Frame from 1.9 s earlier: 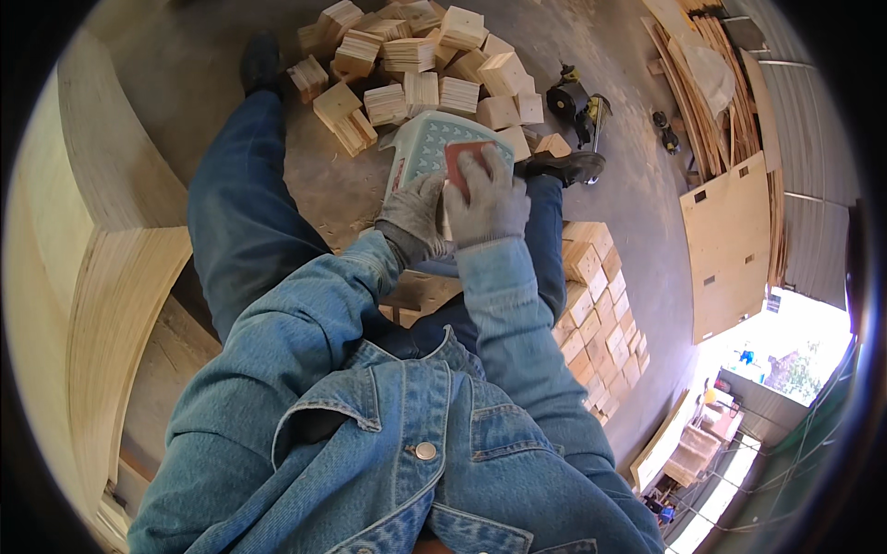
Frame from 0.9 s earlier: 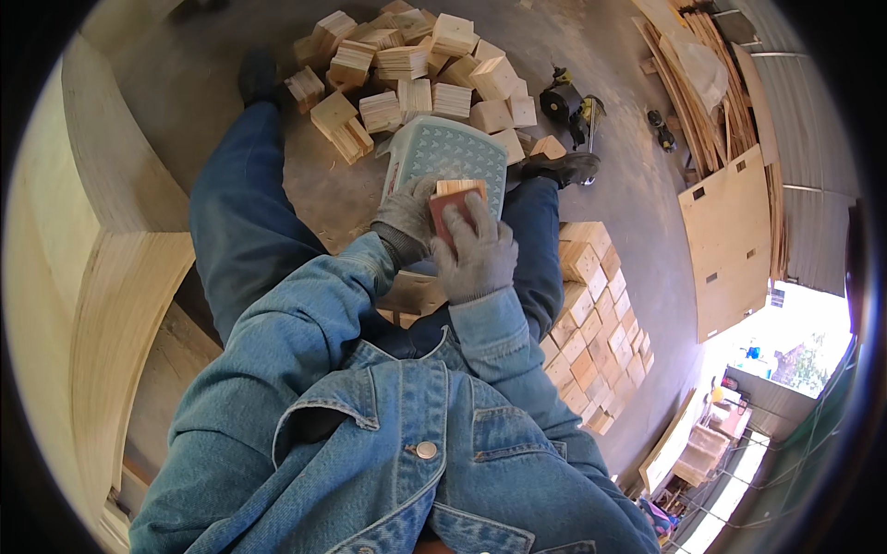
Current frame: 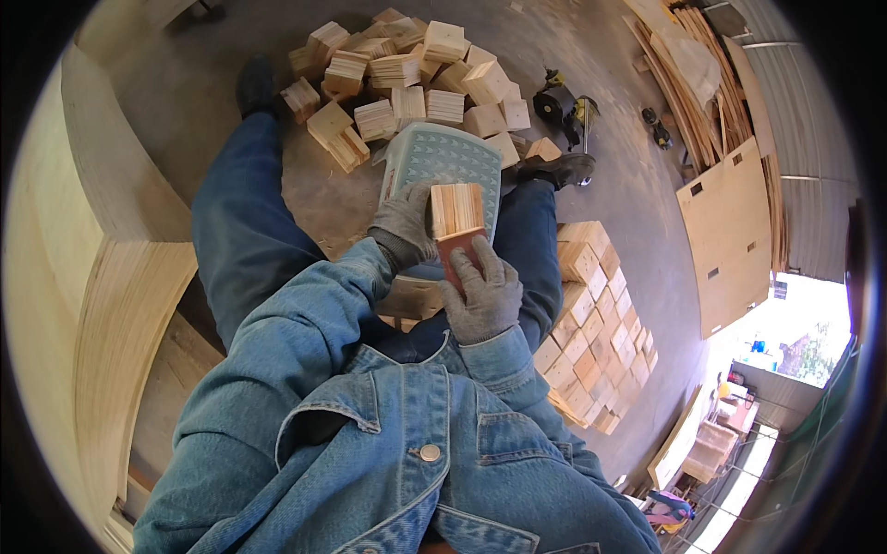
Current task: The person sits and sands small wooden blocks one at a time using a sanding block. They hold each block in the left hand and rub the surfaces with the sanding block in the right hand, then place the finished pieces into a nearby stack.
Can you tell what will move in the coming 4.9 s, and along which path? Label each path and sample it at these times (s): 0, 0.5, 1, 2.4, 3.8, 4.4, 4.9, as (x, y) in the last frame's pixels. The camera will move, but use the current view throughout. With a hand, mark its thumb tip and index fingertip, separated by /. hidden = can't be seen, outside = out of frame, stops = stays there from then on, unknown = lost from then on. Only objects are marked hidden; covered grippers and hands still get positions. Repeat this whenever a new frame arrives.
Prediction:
red sanding block: (463, 258) (451, 151) (465, 254) (466, 223) (486, 161) (495, 235) (445, 206)
layered wooden block: (456, 209) (441, 221) (457, 207) (450, 209) (455, 216) (458, 227) (407, 196)
left hand: (450, 239)/(437, 185) (453, 242)/(443, 191) (451, 237)/(436, 187) (447, 243)/(435, 184) (447, 242)/(437, 185) (425, 236)/(448, 201) (414, 225)/(399, 178)
right hand: (447, 290)/(456, 254) (434, 179)/(445, 143) (447, 284)/(459, 248) (450, 249)/(460, 213) (474, 180)/(493, 150) (489, 235)/(514, 218) (439, 230)/(457, 207)

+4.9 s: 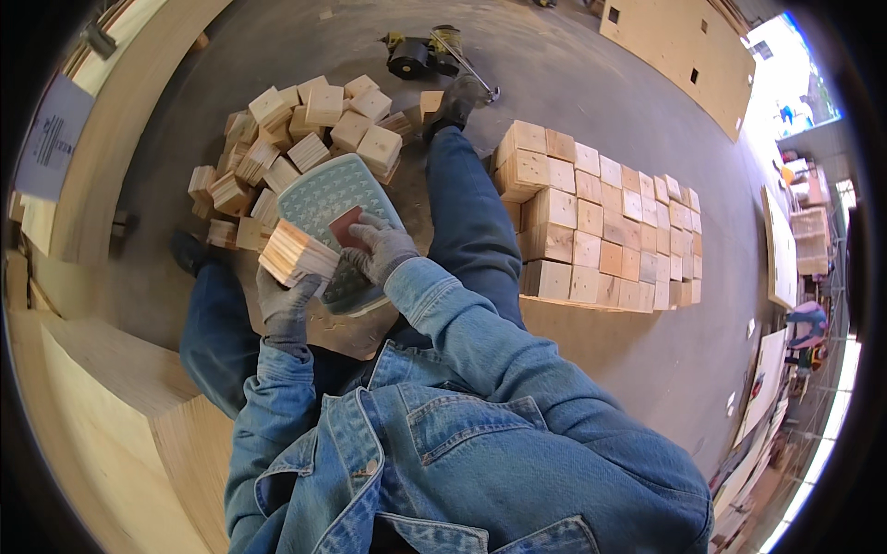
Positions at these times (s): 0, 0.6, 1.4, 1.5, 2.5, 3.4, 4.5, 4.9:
red sanding block: (352, 230) (348, 247) (357, 247) stops
layered wooden block: (298, 258) (295, 250) (433, 145) (492, 148) (481, 280) (486, 262) (497, 250) (497, 250)
left hand: (316, 274)/(286, 249) (290, 258)/(299, 244) (293, 245)/(306, 232) (288, 264)/(299, 256) (301, 281)/(303, 278) (293, 285)/(296, 288) stops
right hand: (352, 255)/(354, 226) (341, 294)/(348, 207) (434, 178)/(476, 139) (496, 174)/(526, 150) (491, 266)/(490, 276) (476, 276)/(460, 276) (462, 265)/(460, 269) (465, 265)/(464, 266)

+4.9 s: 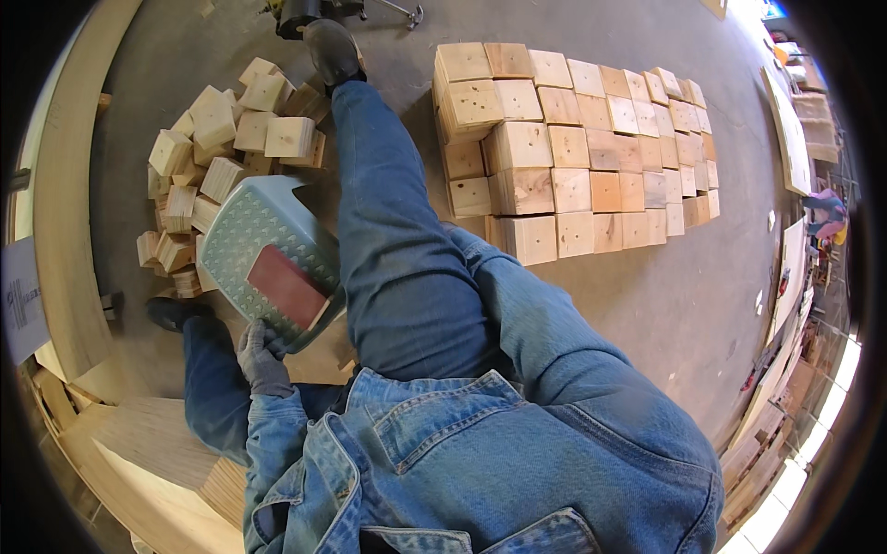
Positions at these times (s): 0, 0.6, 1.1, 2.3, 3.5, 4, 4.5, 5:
red sanding block: (287, 287) (287, 287) (287, 287) (295, 272) (296, 283) (281, 281) (289, 269) (285, 263)
layered wooden block with notch: (204, 257) (204, 257) (204, 257) (204, 257) (209, 258) (187, 317) (224, 315) (230, 305)
left hand: (256, 322)/(261, 323) (254, 327)/(252, 320) (246, 326)/(247, 318) (236, 304)/(220, 303) (234, 266)/(201, 259) (200, 319)/(197, 312) (245, 310)/(221, 303) (262, 307)/(218, 291)
right hand: (438, 223)/(439, 222) (448, 167)/(452, 159) (320, 175)/(329, 144) (303, 288)/(308, 266) (308, 286)/(311, 281) (303, 283)/(297, 257) (315, 288)/(304, 227) (305, 295)/(295, 231)

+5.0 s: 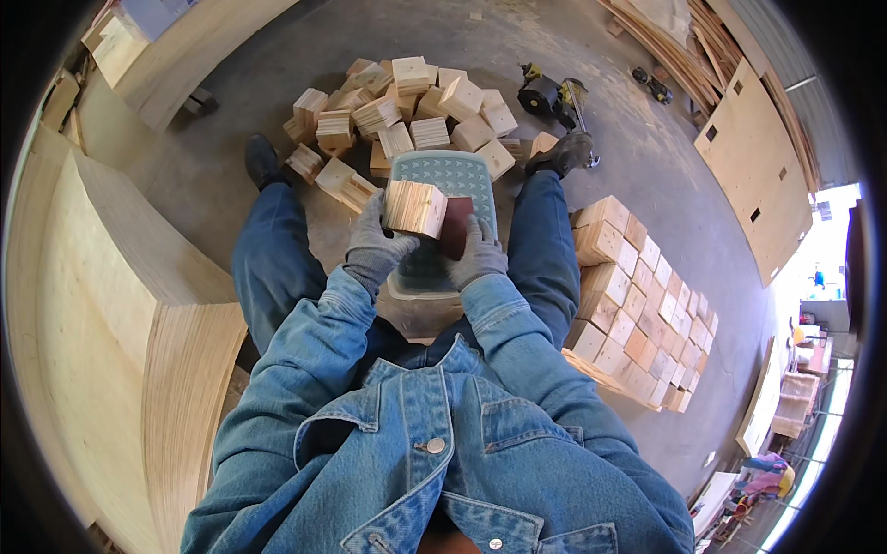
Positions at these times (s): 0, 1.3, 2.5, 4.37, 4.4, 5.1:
red sanding block: (456, 227) (475, 212) (450, 173) (442, 168) (443, 167) (463, 220)
layered wooden block with notch: (414, 209) (431, 212) (441, 222) stops
left hand: (420, 235)/(387, 192) (436, 249)/(410, 186) (462, 253)/(440, 204) (454, 247)/(434, 203) stops
right hand: (442, 259)/(474, 217) (467, 238)/(496, 200) (445, 202)/(454, 165) (440, 204)/(442, 168) (439, 196)/(443, 161) (461, 256)/(461, 216)

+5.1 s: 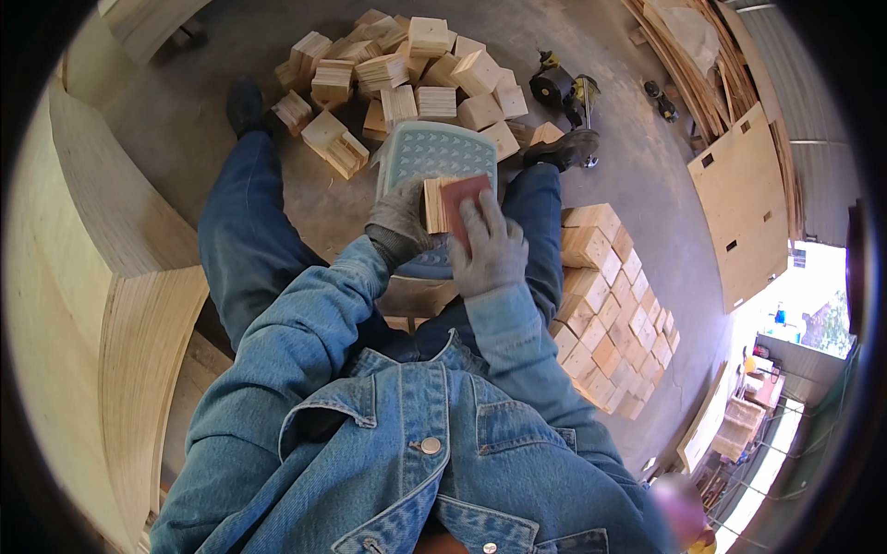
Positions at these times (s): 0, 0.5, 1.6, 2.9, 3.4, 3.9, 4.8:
red sanding block: (468, 208) (484, 194) (470, 230) (451, 193) (480, 215) (503, 242) (482, 190)
left hand: (446, 233)/(431, 181) (447, 230)/(436, 179) (446, 228)/(435, 178) (447, 228)/(432, 181) (443, 229)/(433, 179) (443, 240)/(427, 173) (437, 215)/(416, 171)
right hand: (458, 245)/(466, 203) (468, 226)/(484, 186) (454, 268)/(468, 228) (442, 232)/(450, 191) (462, 248)/(478, 209) (489, 259)/(512, 231) (477, 213)/(490, 182)

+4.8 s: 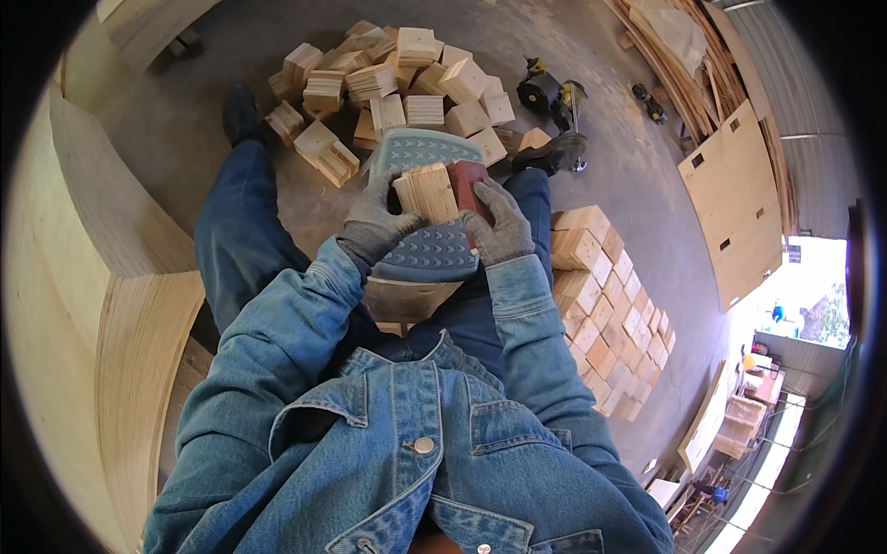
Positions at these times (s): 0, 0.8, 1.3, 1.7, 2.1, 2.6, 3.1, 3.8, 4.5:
red sanding block: (470, 194) (490, 222) (470, 174) (474, 207) (475, 213) (487, 194) (481, 175) (483, 242) (472, 205)
layered wooden block with notch: (425, 194) (439, 205) stops
left hand: (426, 219)/(406, 177) (425, 242)/(410, 170) (438, 239)/(425, 178) (442, 236)/(431, 178) (440, 237)/(427, 179) (442, 242)/(429, 177) (439, 241)/(423, 178) (436, 236)/(424, 181) (442, 236)/(430, 181)
right hand: (465, 217)/(477, 187) (472, 247)/(492, 218) (453, 201)/(463, 170) (453, 237)/(465, 201) (458, 244)/(469, 209) (465, 223)/(479, 189) (465, 201)/(474, 170) (465, 274)/(475, 238) (453, 236)/(466, 203)

